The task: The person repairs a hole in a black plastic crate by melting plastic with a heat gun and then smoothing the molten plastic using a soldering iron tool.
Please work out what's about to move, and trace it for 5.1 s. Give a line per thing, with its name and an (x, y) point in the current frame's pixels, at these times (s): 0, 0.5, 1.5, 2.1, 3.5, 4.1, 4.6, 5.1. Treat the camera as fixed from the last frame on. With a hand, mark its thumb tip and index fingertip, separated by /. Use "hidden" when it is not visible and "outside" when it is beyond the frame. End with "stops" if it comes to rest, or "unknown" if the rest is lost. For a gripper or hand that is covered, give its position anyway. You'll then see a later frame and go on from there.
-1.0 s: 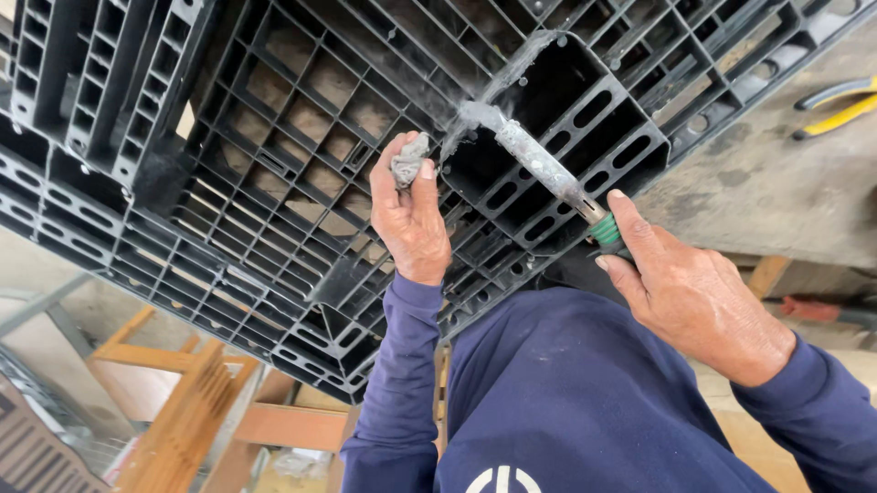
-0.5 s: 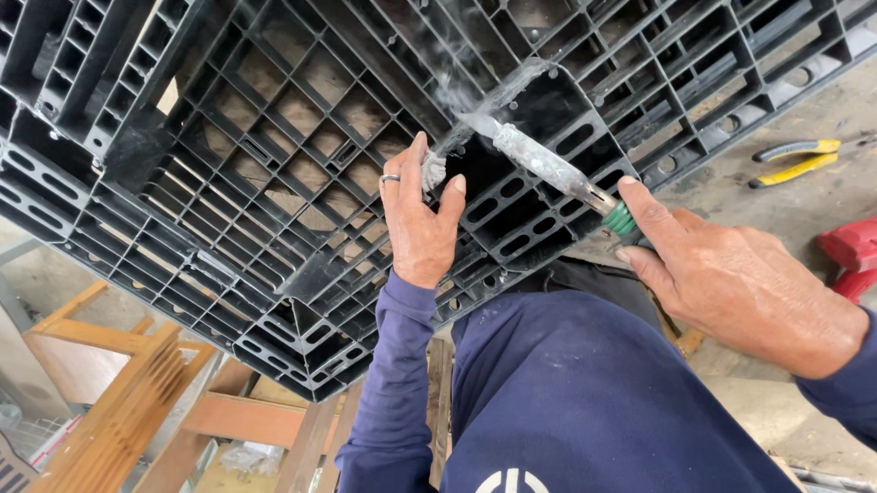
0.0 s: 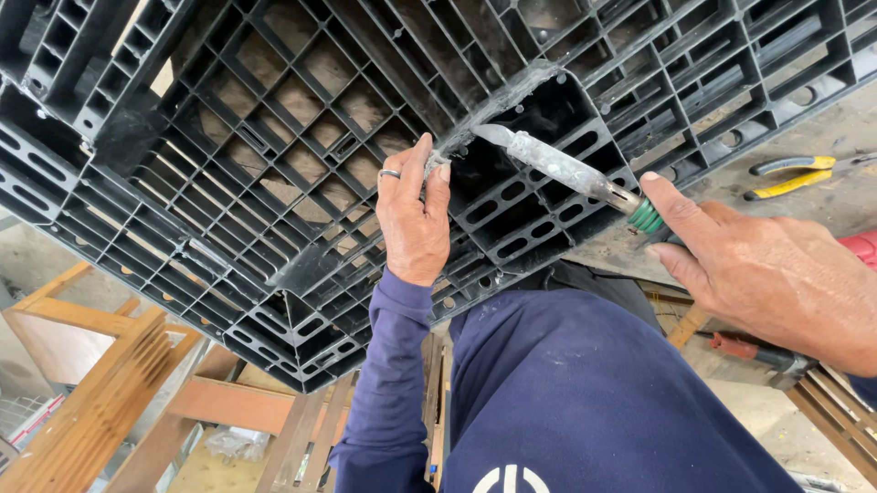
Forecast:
soldering iron with green handle: (622, 201) (662, 205) (627, 211) (592, 232) (643, 236) (652, 260) (674, 184) (876, 97)
small gray plastic wad: (434, 163) (432, 155) (426, 136) (409, 138) hidden (552, 46) hidden hidden
large black plastic crate: (336, 153) (336, 153) (336, 153) (336, 153) (336, 153) (336, 153) (336, 153) outside
left hand: (442, 168)/(425, 135) (487, 138)/(486, 124) (418, 136)/(421, 124) (402, 143)/(399, 126) (530, 78)/(537, 62) (544, 44)/(549, 26) (575, 59)/(577, 37) (793, 177)/(814, 129)
right hand: (663, 257)/(659, 181) (689, 269)/(690, 197) (653, 276)/(660, 196) (615, 290)/(613, 209) (695, 244)/(604, 239) (703, 282)/(603, 260) (649, 246)/(681, 186) (826, 160)/outside

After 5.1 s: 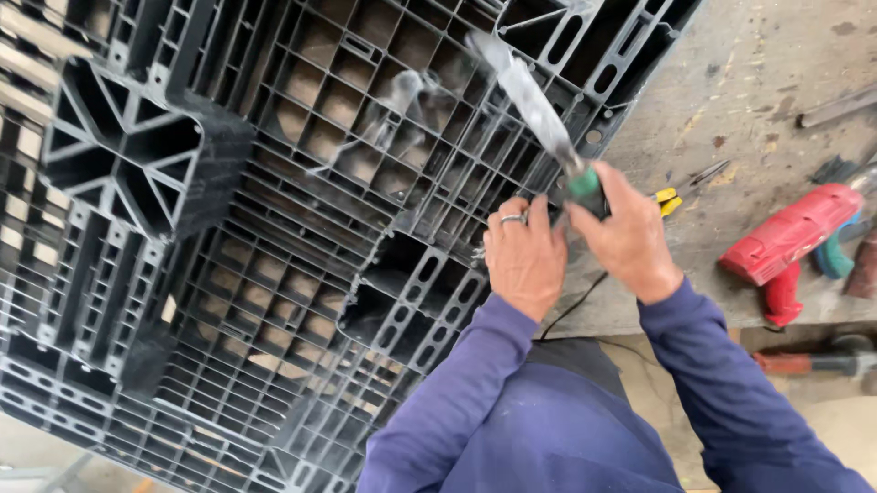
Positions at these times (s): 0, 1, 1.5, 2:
soldering iron with green handle: (569, 162) (489, 307) (482, 280) (441, 240)
large black plastic crate: (281, 219) (275, 266) (260, 271) (194, 276)
left hand: (558, 226)/(542, 195) (478, 362)/(480, 331) (430, 412)/(422, 377) (397, 274)/(374, 257)
right hand: (571, 207)/(586, 168) (506, 345)/(505, 304) (496, 316)/(494, 276) (460, 277)/(459, 234)

